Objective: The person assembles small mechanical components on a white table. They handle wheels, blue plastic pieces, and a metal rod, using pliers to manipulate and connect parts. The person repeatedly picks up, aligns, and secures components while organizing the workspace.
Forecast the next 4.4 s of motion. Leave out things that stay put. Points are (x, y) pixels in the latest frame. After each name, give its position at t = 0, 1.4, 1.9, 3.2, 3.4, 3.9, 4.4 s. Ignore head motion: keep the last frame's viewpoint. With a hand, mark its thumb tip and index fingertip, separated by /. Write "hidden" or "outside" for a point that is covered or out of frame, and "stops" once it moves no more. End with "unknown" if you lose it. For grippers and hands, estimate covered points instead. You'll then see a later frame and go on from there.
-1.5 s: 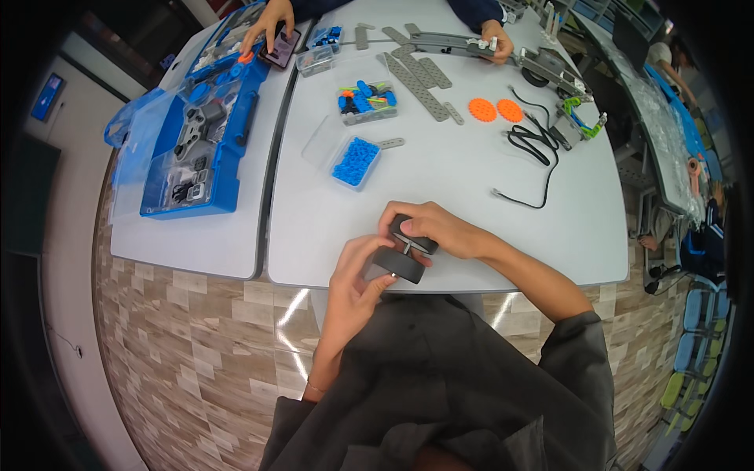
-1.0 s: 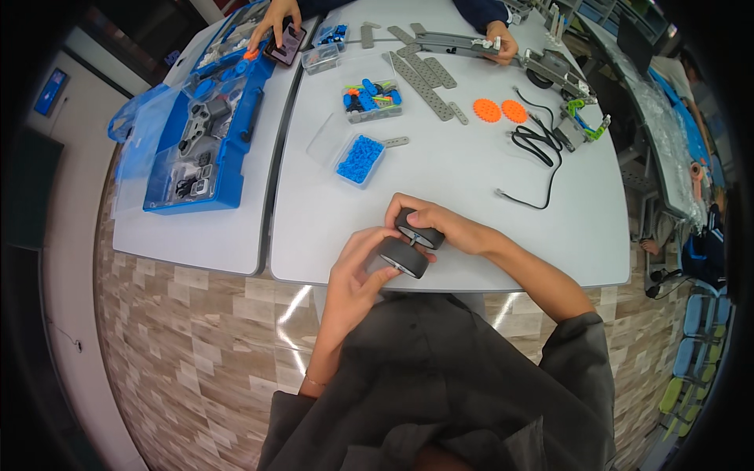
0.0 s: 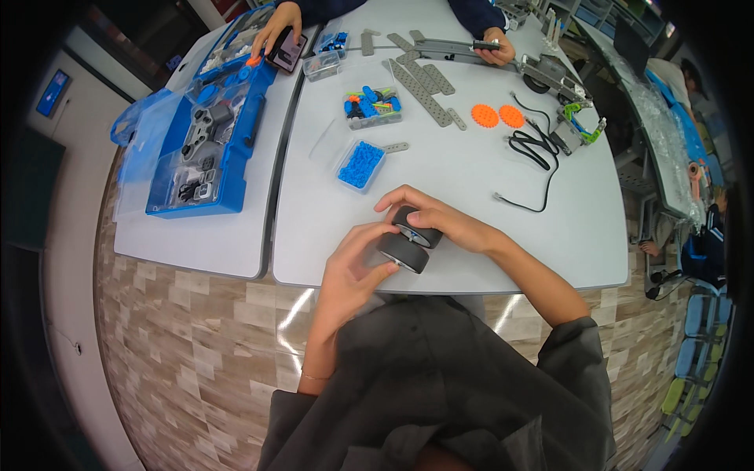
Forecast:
black tire wheel with white hub: (403, 253) (396, 238) (397, 238) (449, 257) (444, 256) (402, 273) (402, 273)
black tire wheel with white hub: (417, 227) (392, 209) (394, 209) (452, 213) (455, 216) (386, 247) (386, 247)
metal axle rod: (411, 239) (394, 223) (395, 224) hidden hidden (395, 261) hidden
left hand: (395, 268)/(395, 228) (388, 249)/(381, 221) (385, 248)/(383, 225) (459, 253)/(456, 230) (439, 256)/(439, 235) (316, 270)/(310, 253) (467, 303)/(446, 242)
right hand: (404, 218)/(380, 212) (408, 254)/(411, 218) (407, 252)/(415, 227) (436, 220)/(449, 187) (437, 204)/(443, 183) (316, 287)/(294, 253) (543, 234)/(537, 214)

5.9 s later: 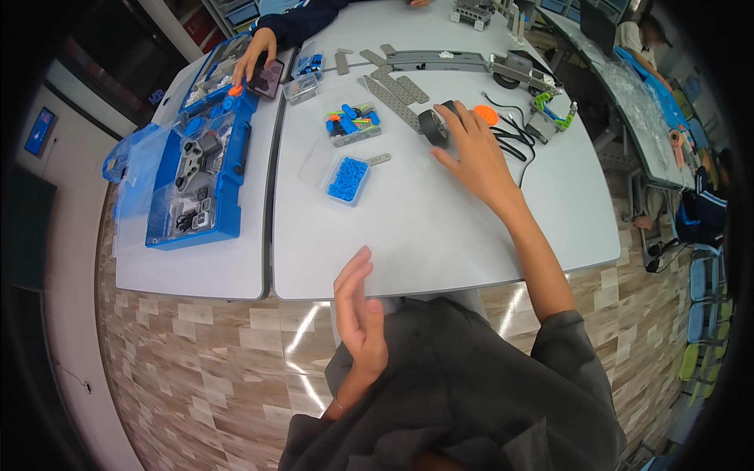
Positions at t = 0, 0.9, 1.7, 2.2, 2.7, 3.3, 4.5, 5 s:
black tire wheel with white hub: (434, 128) (403, 242) (288, 247) (275, 242) stops
black tire wheel with white hub: (448, 114) (407, 212) (287, 220) (277, 217) stops
metal axle rod: hidden (406, 229) (287, 234) (282, 232) stops
short gray perforated beam: (378, 159) (378, 159) (394, 152) (393, 149) (390, 151) (385, 158) stops
clear box of blue pins: (348, 180) (348, 180) (348, 180) (348, 180) (351, 172) hidden (303, 160) (303, 160)
left hand: (371, 296)/(368, 261) (415, 258)/(398, 228) (303, 254)/(279, 237) (349, 198)/(304, 159) (355, 203)/(356, 175) (324, 154)/(319, 141) (338, 120)/(339, 116) (329, 125)/(333, 110)
right hand: (438, 154)/(443, 109) (425, 240)/(418, 227) (402, 157)/(403, 147) (401, 155)/(397, 140) (397, 157)/(393, 139) (393, 158)/(389, 151) stops

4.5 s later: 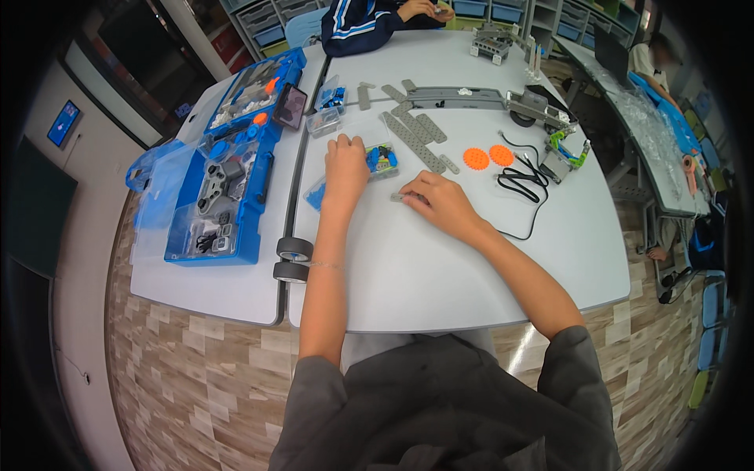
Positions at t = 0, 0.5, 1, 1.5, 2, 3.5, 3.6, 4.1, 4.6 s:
short blue perforated beam: hidden hidden (405, 153) (453, 203) hidden (419, 183) (416, 180) (429, 181) (441, 186)
lime green plastic shaft: hidden hidden hidden hidden hidden (414, 234) (420, 236) (442, 178) (444, 179)
left hand: (359, 156)/(360, 152) (350, 160)/(354, 146) (386, 156)/(392, 145) (440, 199)/(442, 192) (443, 196)/(445, 188) (415, 178)/(418, 171) (413, 177)/(416, 167) (428, 184)/(429, 175) (438, 192)/(438, 185)
right hand: (409, 201)/(407, 195) (408, 201)/(407, 195) (413, 197)/(407, 186) (427, 170)/(424, 167) (392, 162)/(393, 159) (418, 251)/(428, 239) (433, 240)/(439, 233) (459, 180)/(456, 177) (462, 181)/(458, 177)

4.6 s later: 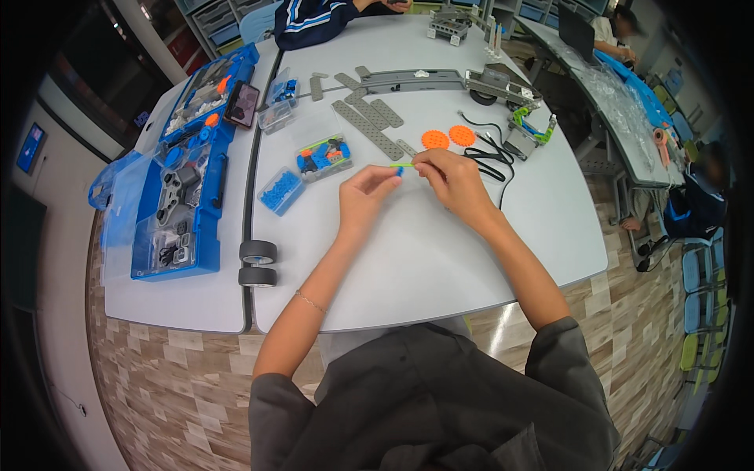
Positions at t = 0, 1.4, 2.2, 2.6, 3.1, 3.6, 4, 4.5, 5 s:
short blue perforated beam: (399, 172) (397, 179) (402, 177) (406, 187) (413, 191) (405, 166) (413, 163) (407, 173) (418, 168)
lime green plastic shaft: (402, 165) (409, 171) (408, 167) (407, 174) (401, 175) (386, 165) (398, 159) (400, 164) (403, 169)
left hand: (397, 179)/(397, 171) (394, 180)/(398, 171) (400, 176)/(409, 171) (403, 185)/(413, 180) (413, 189)/(422, 184) (404, 174)/(405, 166) (392, 164)/(392, 160) (389, 171)/(390, 168) (402, 175)/(401, 170)
right hand: (421, 165)/(417, 161) (424, 173)/(423, 169) (425, 159)/(411, 156) (416, 172)/(397, 166) (415, 172)/(405, 176) (411, 179)/(409, 173) (418, 176)/(415, 174) (415, 189)/(416, 188) (427, 177)/(422, 167)

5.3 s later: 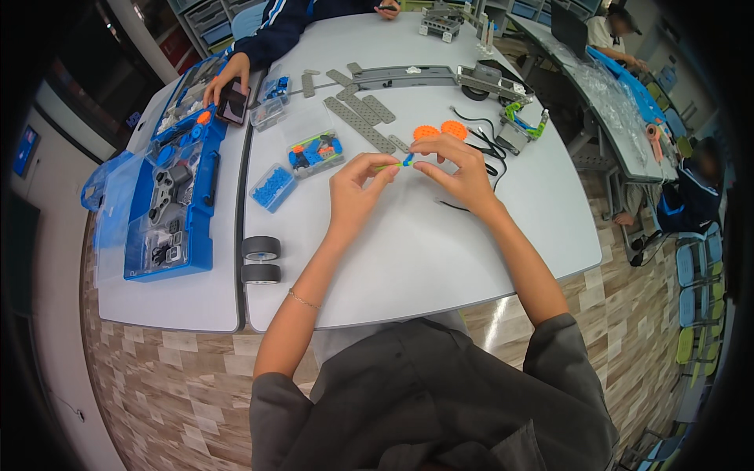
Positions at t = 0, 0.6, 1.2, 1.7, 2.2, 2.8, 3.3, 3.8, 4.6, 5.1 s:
black tire wheel with white hub: (260, 273) (260, 273) (260, 273) (260, 273) (260, 273) (260, 273) (260, 273) (260, 273) (316, 260) (345, 263)
black tire wheel with white hub: (262, 247) (262, 247) (262, 247) (262, 247) (262, 247) (262, 247) (262, 247) (262, 247) (329, 232) (385, 194)
metal axle rod: (260, 260) (260, 260) (260, 260) (260, 260) (260, 260) (260, 260) hidden hidden (320, 248) (356, 255)
short blue perforated beam: (409, 159) (410, 172) (394, 176) (403, 182) (390, 179) (423, 197) (306, 211) (292, 213) hidden hidden
lime green plastic shaft: (388, 166) (407, 170) (406, 169) (411, 182) (425, 170) (440, 158) (306, 143) (313, 148) hidden hidden
left hand: (395, 171)/(394, 164) (392, 162)/(413, 164) (409, 180)/(405, 176) (417, 187)/(407, 185) (406, 173)/(397, 182) (434, 208)/(417, 204) (321, 216)/(310, 209) (307, 211)/(293, 197) (335, 269)/(298, 235) (360, 259)/(340, 245)
right hand: (416, 165)/(414, 152) (420, 161)/(414, 164) (402, 182)/(393, 160) (393, 190)/(389, 158) (408, 160)/(408, 180) (441, 136)/(436, 150) (323, 146)/(321, 134) (307, 204)/(308, 206) (322, 244)/(309, 218) (367, 207)/(370, 186)

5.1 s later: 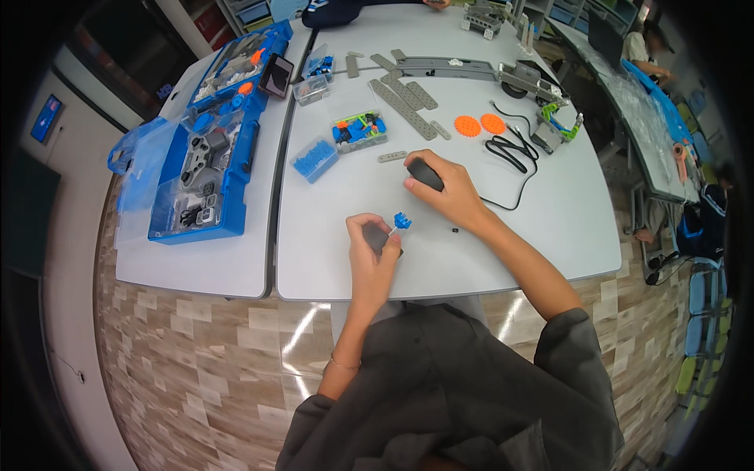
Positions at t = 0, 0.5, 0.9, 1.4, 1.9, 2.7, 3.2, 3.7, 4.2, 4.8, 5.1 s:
black tire wheel with white hub: (379, 239) (376, 241) (375, 242) (372, 247) (393, 251) (379, 269) (399, 280) (430, 291) (427, 296) (419, 300) (416, 301)
metal axle rod: (392, 231) (390, 228) (392, 232) (384, 237) (406, 245) (392, 258) hidden hidden hidden (443, 295) (441, 295)
round blue hub with pins: (402, 220) (401, 216) (403, 222) (392, 225) (422, 210) (464, 190) (460, 204) stops
left hand: (396, 236)/(377, 220) (400, 237)/(379, 221) (399, 242)/(378, 218) (383, 246)/(368, 220) (408, 253)/(395, 231) (377, 265)/(378, 245) (384, 254)/(404, 250) (399, 275)/(431, 263) (387, 276)/(425, 265) (392, 276)/(429, 273) (392, 278)/(431, 274)
right hand: (407, 186)/(410, 167) (485, 242)/(499, 204) (450, 254)/(454, 211) (417, 210)/(407, 177) (414, 230)/(414, 233) (459, 191)/(464, 186) (408, 261)/(413, 283) (445, 263)/(443, 292) (450, 269)/(451, 301) (455, 276)/(455, 307) (451, 276)/(450, 309)

